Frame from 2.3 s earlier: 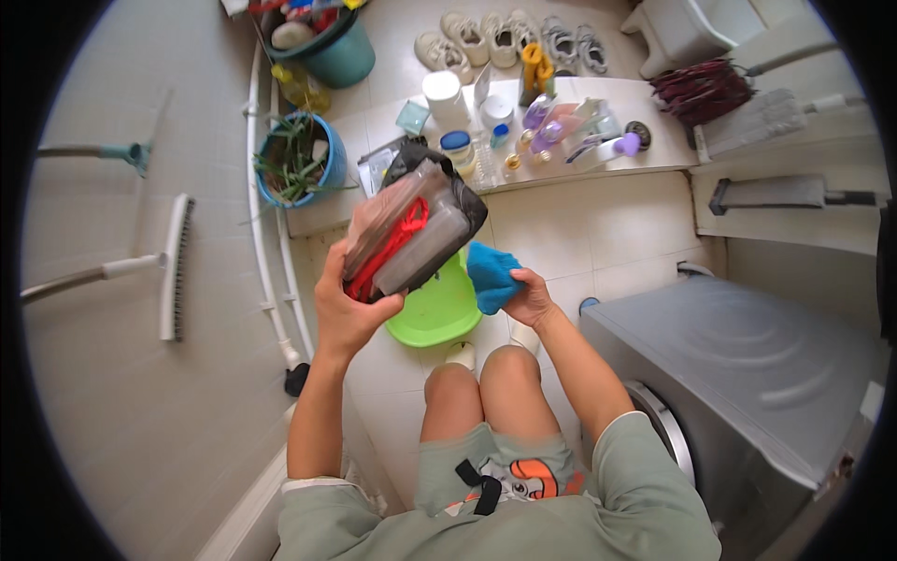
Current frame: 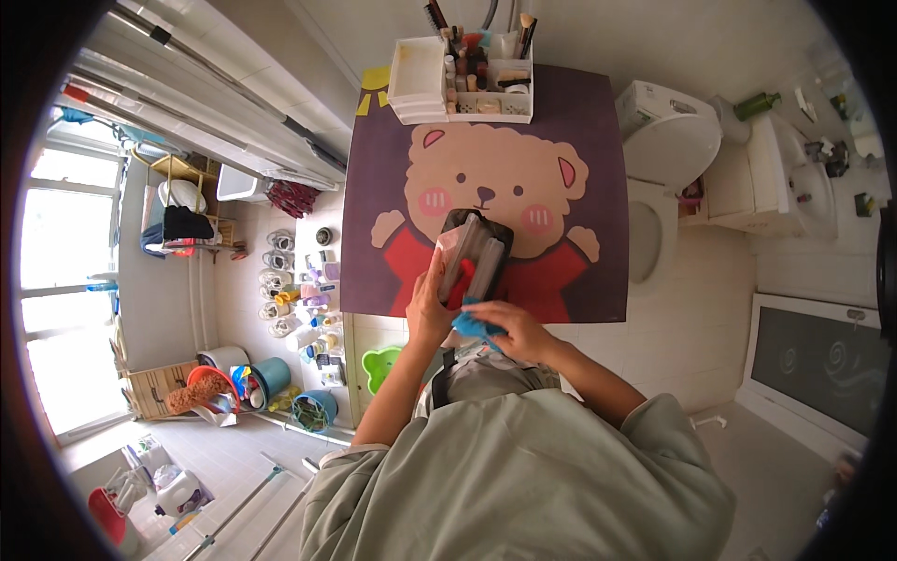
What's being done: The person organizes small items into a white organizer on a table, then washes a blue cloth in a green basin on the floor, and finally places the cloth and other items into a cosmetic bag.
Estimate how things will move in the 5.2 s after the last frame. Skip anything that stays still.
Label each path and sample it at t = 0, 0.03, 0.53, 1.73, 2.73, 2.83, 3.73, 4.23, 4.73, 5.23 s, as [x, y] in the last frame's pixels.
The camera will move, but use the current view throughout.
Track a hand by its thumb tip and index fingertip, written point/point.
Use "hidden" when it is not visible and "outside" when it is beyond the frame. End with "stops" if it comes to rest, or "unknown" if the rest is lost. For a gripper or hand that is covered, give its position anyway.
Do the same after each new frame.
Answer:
black pouch with packets: [472, 258] [471, 259] [480, 247] [461, 272] stops
blue cloth: [475, 327] [478, 316] [454, 275] [519, 287] stops
pink and white sachets: [455, 248] [455, 248] [455, 248] [443, 273] [438, 280] [438, 280] [427, 263] [423, 271] [433, 278] [429, 279]
left hand: [464, 305]/[437, 250] [466, 306]/[435, 250] [468, 299]/[442, 254] [441, 276]/[435, 258] [458, 285]/[458, 277] [456, 287]/[455, 277] [444, 271]/[446, 251] [441, 288]/[439, 259] [438, 295]/[443, 272] [442, 296]/[443, 274]
right hand: [489, 328]/[471, 302] [489, 322]/[473, 296] [466, 298]/[452, 271] [486, 264]/[481, 262] [487, 272]/[477, 264] [486, 271]/[476, 263] [475, 229]/[457, 226] [471, 234]/[461, 231] [474, 245]/[468, 243] [477, 236]/[463, 238]

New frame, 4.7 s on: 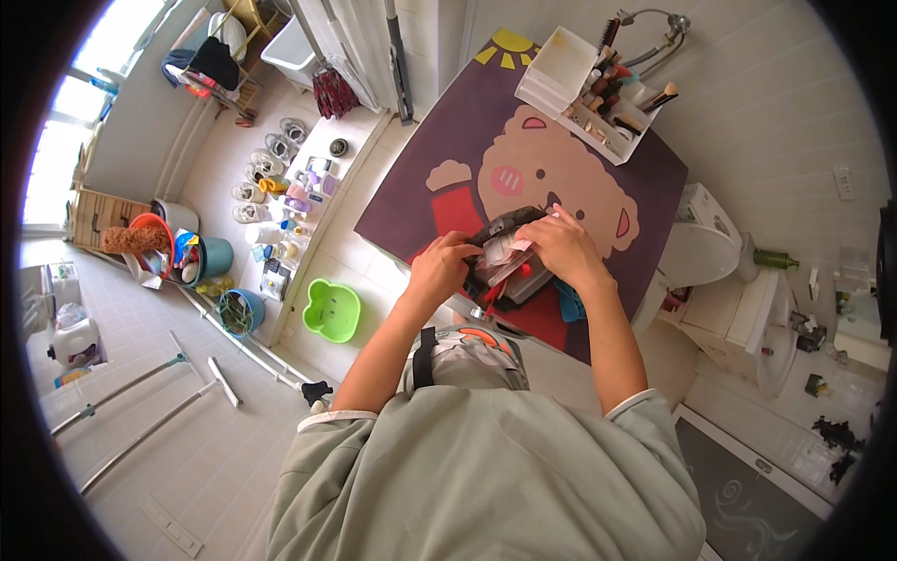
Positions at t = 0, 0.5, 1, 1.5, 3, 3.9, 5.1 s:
left hand: [462, 267]/[478, 248] [466, 270]/[478, 250] [475, 259]/[477, 246] [491, 266]/[495, 249] [507, 254]/[503, 228] [501, 239]/[504, 223] [494, 239]/[490, 234]
right hand: [529, 242]/[524, 237] [539, 236]/[526, 230] [515, 243]/[502, 243] [527, 236]/[526, 231] [536, 228]/[541, 220] [541, 253]/[542, 244] [543, 251]/[540, 236]

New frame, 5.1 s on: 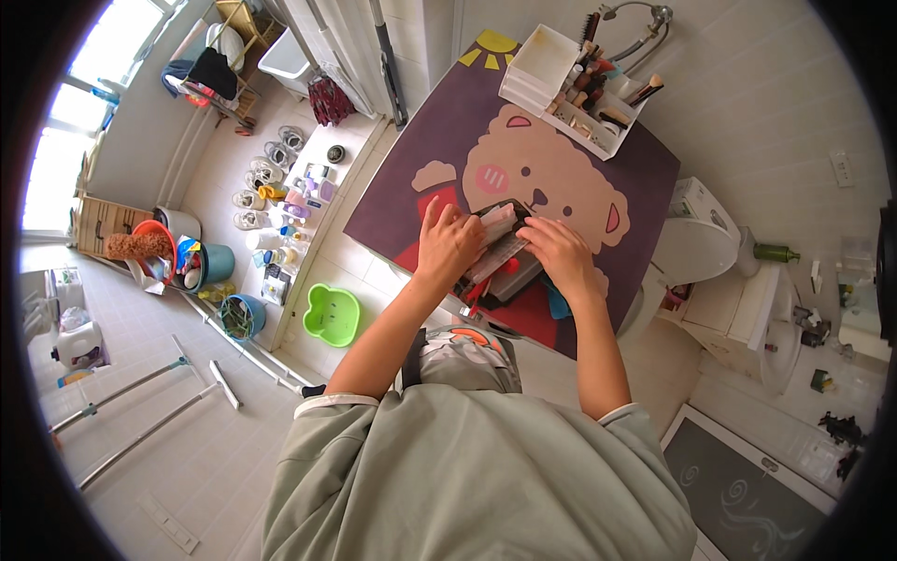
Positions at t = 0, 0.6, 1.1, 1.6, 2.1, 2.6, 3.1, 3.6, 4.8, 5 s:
black pouch with packets: [499, 259] [499, 259] [499, 259] [499, 259] [505, 250] [503, 251] [507, 252] [511, 251] [522, 269] [519, 271]
left hand: [480, 237]/[476, 231] [474, 254]/[498, 228] [455, 306]/[458, 284] [477, 312]/[472, 292] [495, 292]/[491, 274] [482, 279]/[485, 274] [489, 296]/[495, 286] [488, 290]/[487, 279] [479, 288]/[477, 275] [491, 235]/[490, 227]
right hand: [529, 247]/[524, 232] [525, 240]/[518, 227] [506, 266]/[514, 255] [548, 270]/[550, 264] [544, 272]/[540, 268] [542, 289]/[543, 281] [540, 274]/[542, 277] [546, 272]/[545, 271] [551, 273]/[563, 248] [551, 259]/[558, 246]

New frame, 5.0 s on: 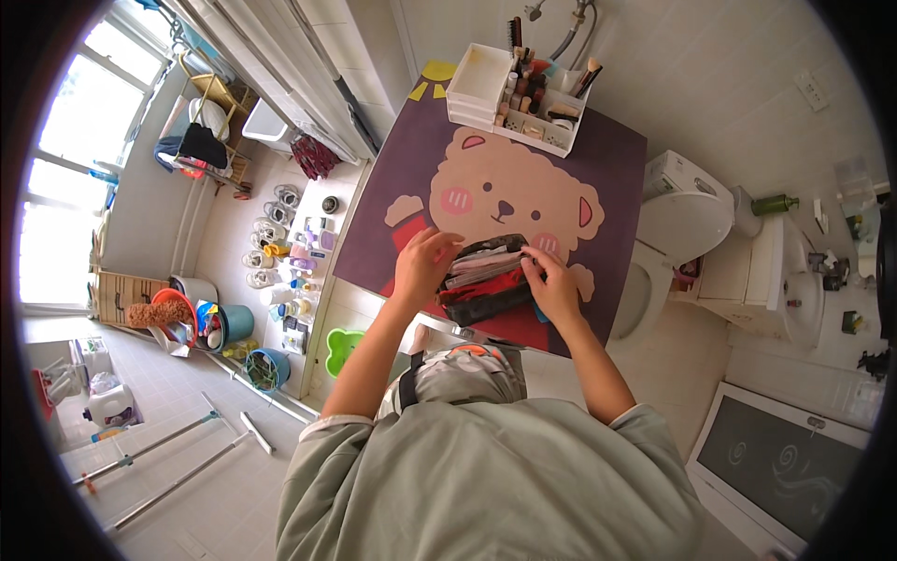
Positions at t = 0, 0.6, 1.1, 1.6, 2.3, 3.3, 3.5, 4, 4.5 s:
left hand: [459, 253]/[458, 245] [484, 254]/[486, 246] [490, 253]/[491, 239] [508, 259]/[502, 253] [485, 254]/[479, 246] [455, 301]/[442, 298] [456, 300]/[445, 298] [439, 309]/[427, 297] [477, 331]/[455, 249]
right hand: [524, 263]/[530, 250] [524, 269]/[526, 262] [520, 273]/[525, 258] [523, 267]/[528, 260] [507, 244]/[510, 237] [461, 326]/[457, 313] [463, 321]/[462, 314] [468, 328]/[468, 313] [489, 309]/[521, 278]

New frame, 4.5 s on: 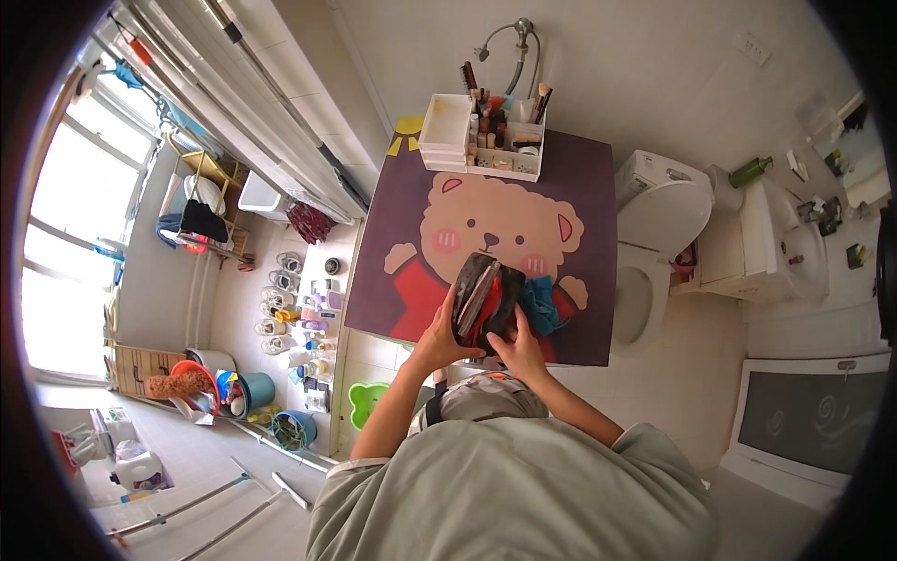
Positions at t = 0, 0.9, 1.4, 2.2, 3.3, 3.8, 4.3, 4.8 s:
black pouch with packets: [485, 300] [393, 133] [408, 135] stops
left hand: [483, 355]/[449, 284] [396, 170]/[372, 135] [397, 145]/[395, 138] [394, 142]/[383, 126] [388, 305]/[359, 279] [334, 404]/[310, 395] [315, 402]/[313, 406] [326, 385]/[318, 392]
right hand: [491, 334]/[516, 300] [387, 164]/[422, 143] [417, 180]/[436, 175] [485, 183]/[496, 180] [432, 246]/[453, 222] [322, 339]/[323, 320] [311, 365]/[306, 346] [320, 358]/[310, 344]

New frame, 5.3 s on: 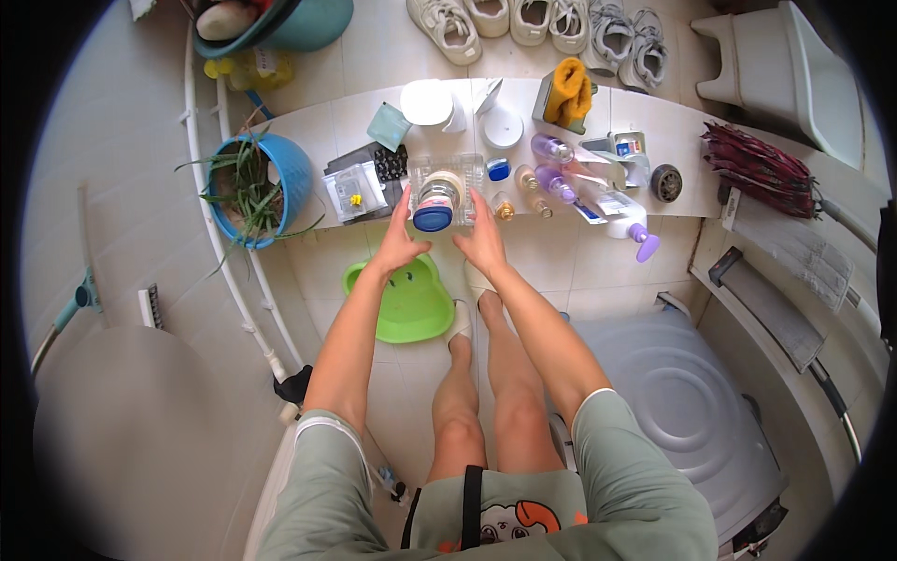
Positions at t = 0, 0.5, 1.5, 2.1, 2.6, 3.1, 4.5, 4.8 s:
blue-lidded Vaseline jar: [435, 213] [436, 214] [417, 246] outside hidden outside outside outside
round cream-colored jar: [442, 187] [441, 187] [430, 215] [573, 532] outside outside outside [644, 535]
left hand: [430, 241]/[406, 186] [400, 178]/[411, 169] [395, 197]/[440, 191] [563, 528]/[596, 482] outside outside outside [646, 542]/[649, 530]
right hand: [456, 237]/[476, 189] [443, 212]/[460, 172] [437, 229]/[450, 193] [503, 490]/[607, 482] outside outside outside [641, 556]/[644, 556]

